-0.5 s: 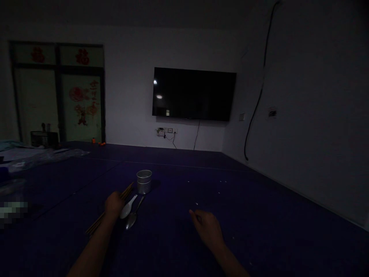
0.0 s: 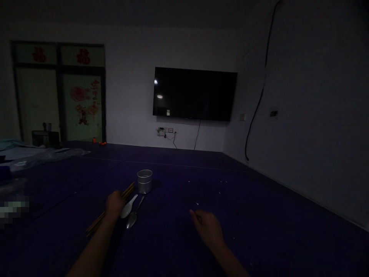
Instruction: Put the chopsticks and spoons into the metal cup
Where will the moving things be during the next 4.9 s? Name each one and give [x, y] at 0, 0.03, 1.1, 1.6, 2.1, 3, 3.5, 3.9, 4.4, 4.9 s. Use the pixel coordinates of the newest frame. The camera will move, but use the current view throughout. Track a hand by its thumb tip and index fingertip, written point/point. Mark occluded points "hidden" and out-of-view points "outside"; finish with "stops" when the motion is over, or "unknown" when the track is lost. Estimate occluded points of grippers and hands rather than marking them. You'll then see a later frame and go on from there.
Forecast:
bundle of wooden chopsticks: [113, 206] [113, 206] [112, 205] [137, 187] [169, 215] [172, 224] stops
right hand: [190, 210]/[194, 226] [190, 210]/[194, 226] [190, 210]/[194, 226] [182, 211]/[179, 217] [164, 217]/[165, 226] [173, 225]/[170, 229] [175, 223]/[174, 233] [180, 218]/[175, 226] [179, 225]/[177, 229] [177, 225]/[176, 230]

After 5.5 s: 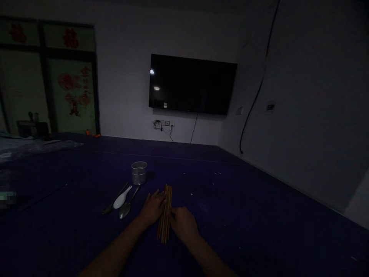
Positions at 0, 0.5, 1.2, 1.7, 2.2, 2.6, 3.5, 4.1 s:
right hand: [169, 213]/[167, 218] [165, 217]/[163, 203] [165, 218]/[161, 208] [164, 216]/[161, 204] unknown

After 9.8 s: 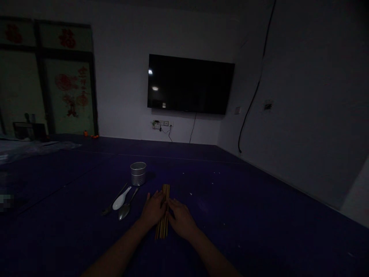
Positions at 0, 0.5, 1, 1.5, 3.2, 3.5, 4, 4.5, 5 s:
metal spoon: [128, 205] [128, 205] [128, 205] hidden hidden [159, 202] [168, 201] [177, 206] [175, 207]
left hand: [165, 202]/[167, 195] [165, 201]/[167, 195] [143, 194]/[144, 190] [134, 194]/[137, 192] unknown
right hand: [167, 214]/[165, 201] [167, 213]/[165, 199] [175, 203]/[173, 194] [178, 203]/[173, 200] [167, 214]/[162, 203] [167, 204]/[163, 201] [167, 204]/[167, 209] [177, 205]/[174, 211] [176, 207]/[173, 212]

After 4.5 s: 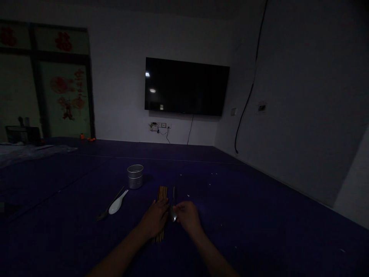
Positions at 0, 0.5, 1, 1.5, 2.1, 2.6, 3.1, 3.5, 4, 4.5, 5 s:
metal spoon: [174, 208] [173, 209] [171, 211] stops
white soup spoon: [118, 203] [118, 203] [118, 203] [118, 203] [118, 203] [118, 203] [118, 203] [119, 201] [138, 199] [160, 197] [169, 199]
left hand: [167, 214]/[172, 205] [166, 214]/[171, 204] [165, 212]/[170, 203] [162, 209]/[167, 200] [163, 209]/[167, 200] [151, 196]/[149, 200] [124, 195]/[122, 195] [122, 197]/[123, 198] [128, 195]/[131, 197] [162, 198]/[165, 196] [169, 207]/[174, 194]
right hand: [174, 208]/[172, 214] [174, 210]/[171, 215] [172, 213]/[169, 216] [170, 215]/[169, 216] [169, 214]/[169, 217] [169, 212]/[169, 213] [170, 209]/[168, 206] [169, 213]/[166, 208] [168, 218]/[166, 214] [167, 203]/[165, 210] [171, 197]/[169, 207]

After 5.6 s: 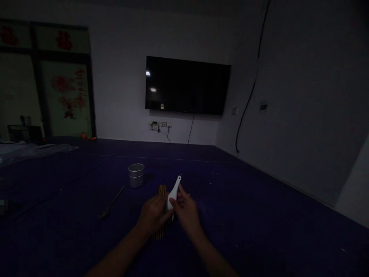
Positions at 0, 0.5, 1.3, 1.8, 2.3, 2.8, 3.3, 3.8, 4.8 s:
white soup spoon: [174, 195] [174, 199] [179, 207] [179, 209] [179, 211] [178, 210] stops
left hand: [171, 208]/[171, 195] [171, 214]/[173, 200] [181, 231]/[181, 210] [180, 231]/[182, 211] [176, 217]/[177, 203] [165, 203]/[168, 200] [164, 203]/[167, 201] [158, 196]/[156, 200] [115, 197]/[116, 198]
right hand: [172, 198]/[173, 186] [169, 207]/[170, 191] [177, 216]/[176, 210] [178, 218]/[175, 214] [180, 218]/[176, 209] [178, 214]/[177, 203] [177, 214]/[177, 201] [177, 207]/[175, 195] [179, 205]/[175, 195]

